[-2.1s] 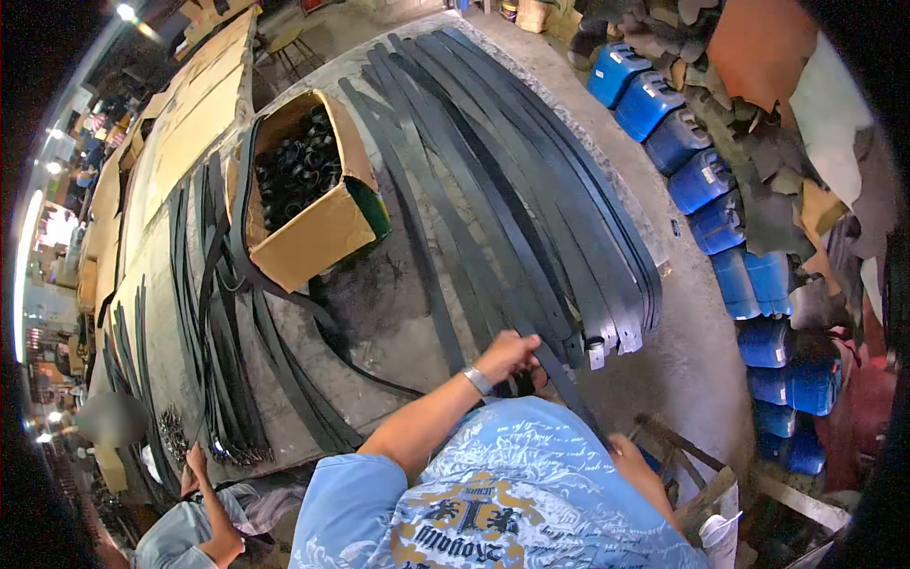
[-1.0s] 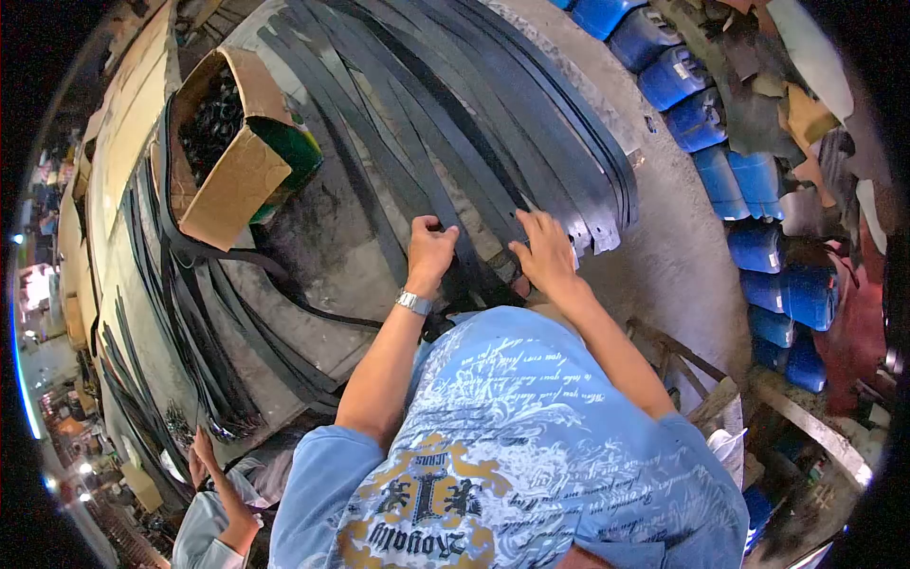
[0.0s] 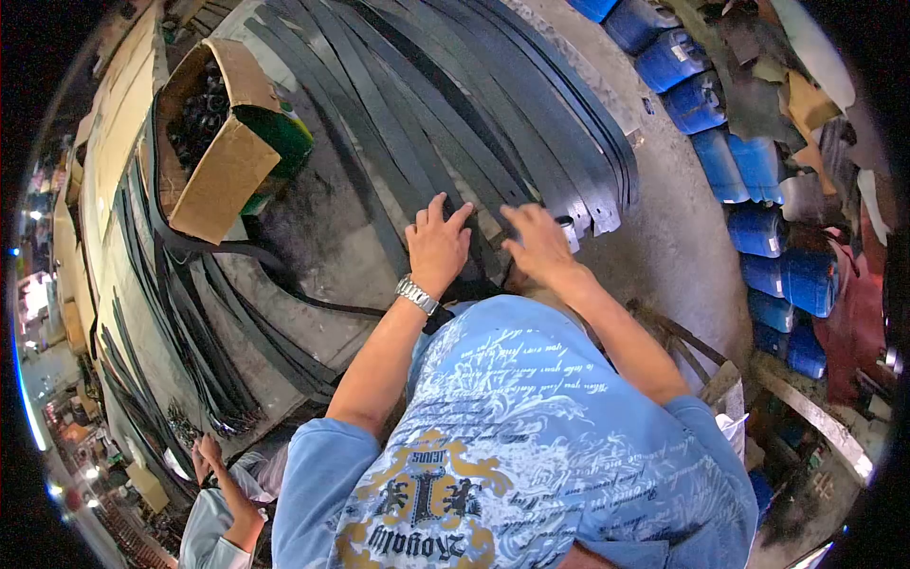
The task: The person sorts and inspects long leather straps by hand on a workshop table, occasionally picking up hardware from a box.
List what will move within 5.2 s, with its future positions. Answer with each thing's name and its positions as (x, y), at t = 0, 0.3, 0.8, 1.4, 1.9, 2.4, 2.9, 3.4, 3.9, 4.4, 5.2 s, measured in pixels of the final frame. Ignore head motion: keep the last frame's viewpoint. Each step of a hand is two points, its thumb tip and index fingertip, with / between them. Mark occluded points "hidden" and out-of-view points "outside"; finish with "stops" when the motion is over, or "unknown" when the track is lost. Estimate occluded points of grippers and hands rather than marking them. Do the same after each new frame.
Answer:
long black leather strap: (458, 159) (462, 156) (444, 146) hidden hidden hidden hidden hidden hidden hidden hidden
long black leather strap: (424, 156) (425, 157) (399, 137) (371, 113) (197, 139) (172, 147) (191, 135) (208, 138) (208, 138) (210, 137) (270, 143)
left hand: (465, 233)/(468, 207) (465, 235)/(467, 206) (451, 247)/(436, 214) (450, 236)/(440, 220) (350, 199)/(354, 184) (177, 143)/(178, 139) (218, 161)/(216, 147) (204, 110)/(198, 95) (186, 111)/(178, 100) (196, 85)/(195, 81) (184, 138)/(185, 144)
right hand: (508, 246)/(509, 209) (514, 222)/(521, 186) (484, 255)/(487, 224) (471, 240)/(479, 226) (378, 211)/(379, 192) (356, 212)/(365, 197) (369, 214)/(375, 200) (375, 225)/(383, 209) (383, 224)/(389, 210) (383, 224)/(390, 210) (399, 214)/(407, 199)

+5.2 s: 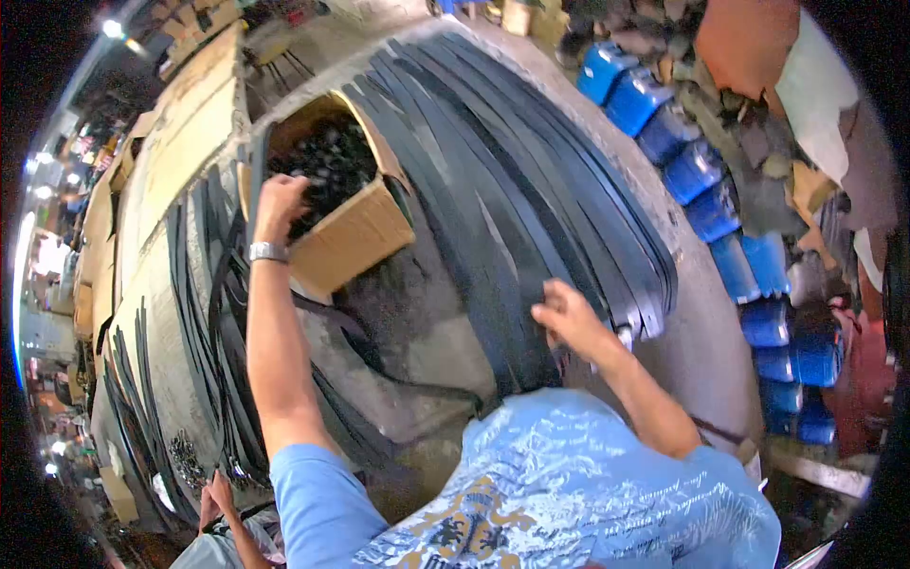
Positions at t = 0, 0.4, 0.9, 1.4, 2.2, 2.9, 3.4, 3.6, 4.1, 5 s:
long black leather strap: (509, 232) (509, 239) (508, 242) (514, 228) (501, 248) (522, 279) (550, 277) (551, 277) (538, 286) (538, 298)
small black leather keeper loop: hidden hidden (277, 193) (352, 227) (497, 336) (561, 380) (554, 361) (558, 362) (561, 368) hidden
left hand: (306, 181)/(303, 187) (316, 192)/(306, 189) (293, 184)/(282, 179) (358, 241)/(338, 226) (503, 343)/(494, 327) (559, 378)/(560, 368) (555, 371)/(545, 353) (565, 372)/(554, 353) (574, 367)/(562, 356) (576, 330)/(554, 322)
right hand: (532, 310)/(532, 298) (538, 312)/(538, 299) (541, 313)/(539, 299) (541, 304)/(538, 292) (514, 322)/(514, 301) (567, 349)/(566, 352) (574, 312)/(574, 322) (572, 307)/(572, 317) (564, 322)/(564, 325) (594, 370)/(599, 375)

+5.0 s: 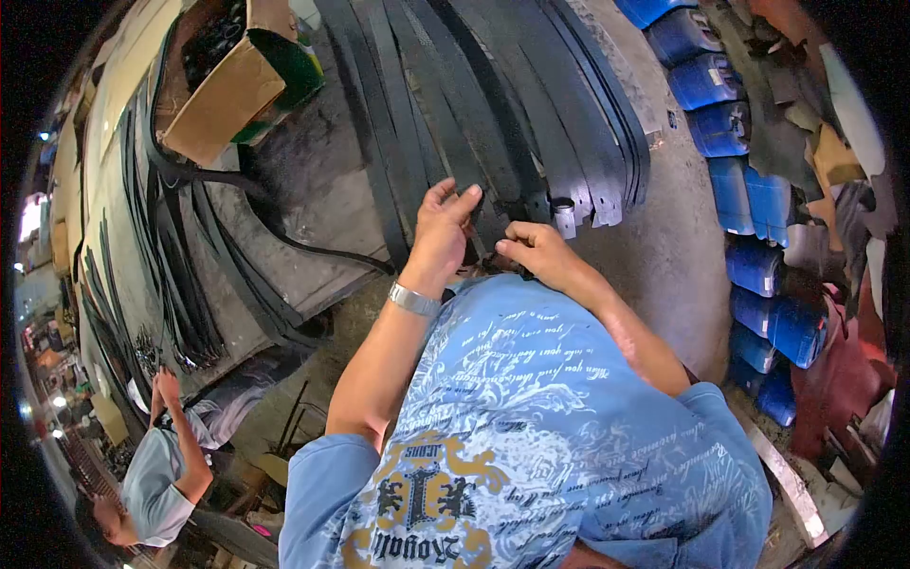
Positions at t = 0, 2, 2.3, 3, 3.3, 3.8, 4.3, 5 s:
long black leather strap: (458, 154) (290, 180) (110, 230) (194, 234) (194, 234) hidden hidden hidden
long black leather strap: (173, 171) (173, 171) (173, 171) (173, 171) (196, 168) (229, 172) (328, 106) (341, 112)
small black leather keeper loop: hidden (146, 69) hidden hidden hidden (418, 159) hidden hidden
left hand: (475, 190)/(457, 179) (370, 407)/(369, 397) (245, 348)/(231, 331) (240, 307)/(220, 306) (221, 175)/(205, 177) (183, 160)/(192, 129) (365, 120)/(371, 102) (324, 79)/(334, 68)
right hand: (499, 247)/(509, 254) (102, 76)/(117, 68) unknown

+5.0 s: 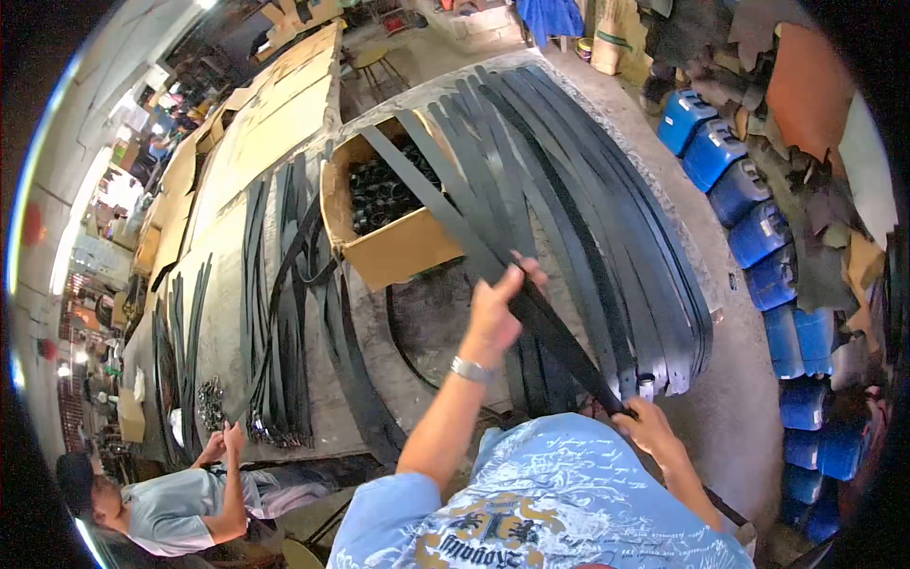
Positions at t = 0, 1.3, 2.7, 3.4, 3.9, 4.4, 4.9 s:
long black leather strap: (519, 296) (576, 249) (592, 307) (599, 308) (602, 310) (600, 309) (588, 303)
left hand: (518, 271)/(521, 261) (506, 26)/(473, 6) (598, 364)/(587, 367) (595, 361)/(586, 366) (588, 342)/(581, 348) (588, 341)/(582, 346) (580, 352)/(580, 353)
right hand: (617, 421)/(626, 414) (613, 402)/(616, 408) (637, 391)/(630, 380) (645, 392)/(639, 383) (634, 398)/(624, 397) (628, 401)/(621, 399) (614, 388)/(612, 388)

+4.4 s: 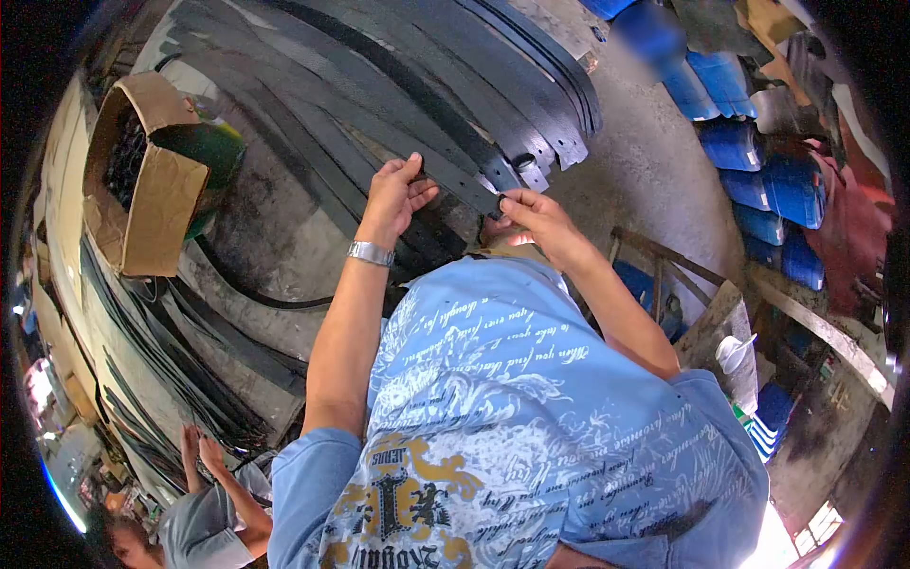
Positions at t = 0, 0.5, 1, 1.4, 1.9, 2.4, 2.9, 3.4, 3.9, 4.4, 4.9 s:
long black leather strap: (367, 117) (349, 119) (329, 136) (304, 121) (304, 121) (304, 121) (304, 121) (304, 121) (304, 121) hidden hidden
small black leather keeper loop: (503, 208) (482, 197) (485, 212) (505, 217) (494, 220) (461, 205) (463, 205) (457, 205) (490, 199) (498, 202) (531, 194)
left hand: (416, 155)/(414, 164) (414, 173)/(417, 173) (428, 184)/(427, 179) (392, 235)/(370, 220) (387, 234)/(369, 228) (390, 215)/(354, 208) (397, 180)/(360, 168) (362, 195)/(339, 181) (382, 197)/(365, 165) (425, 177)/(407, 141) (478, 139)/(458, 98)
right hand: (505, 203)/(498, 203) (478, 195)/(480, 194) (478, 208)/(480, 203) (504, 215)/(503, 208) (494, 219)/(488, 207) (451, 206)/(446, 194) (456, 206)/(452, 194) (452, 205)/(449, 193) (486, 199)/(485, 190) (499, 200)/(497, 191) (534, 192)/(527, 183)

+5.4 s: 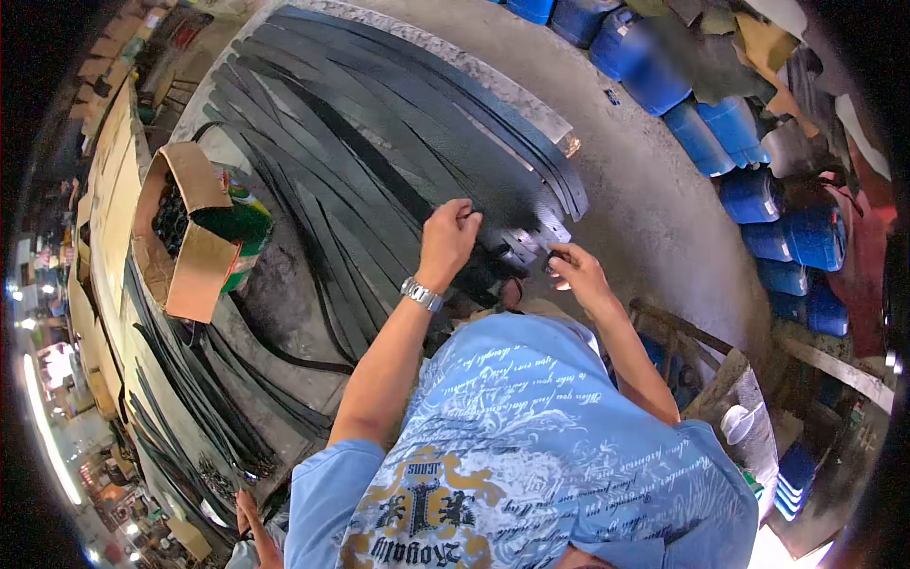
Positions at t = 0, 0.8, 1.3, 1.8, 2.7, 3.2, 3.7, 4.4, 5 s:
textured black leather strap: (419, 164) (433, 167) (437, 167) (449, 174) (460, 176) (467, 176) (457, 194) (396, 217) (406, 213)
small black leather keeper loop: (552, 263) (527, 261) (545, 261) (543, 269) (536, 241) (536, 243) hidden hidden hidden
left hand: (476, 217)/(464, 203) (492, 222)/(485, 224) (493, 230)/(487, 224) (496, 230)/(488, 220) (523, 240)/(509, 228) (525, 239)/(518, 227) (546, 301)/(547, 300) (443, 303)/(451, 290) (449, 287)/(455, 295)
right hand: (552, 261)/(549, 246) (525, 268)/(520, 256) (549, 259)/(542, 254) (543, 271)/(539, 263) (533, 236)/(529, 227) (541, 251)/(540, 236) (527, 244)/(525, 226) (497, 263)/(489, 248) (466, 304)/(467, 284)

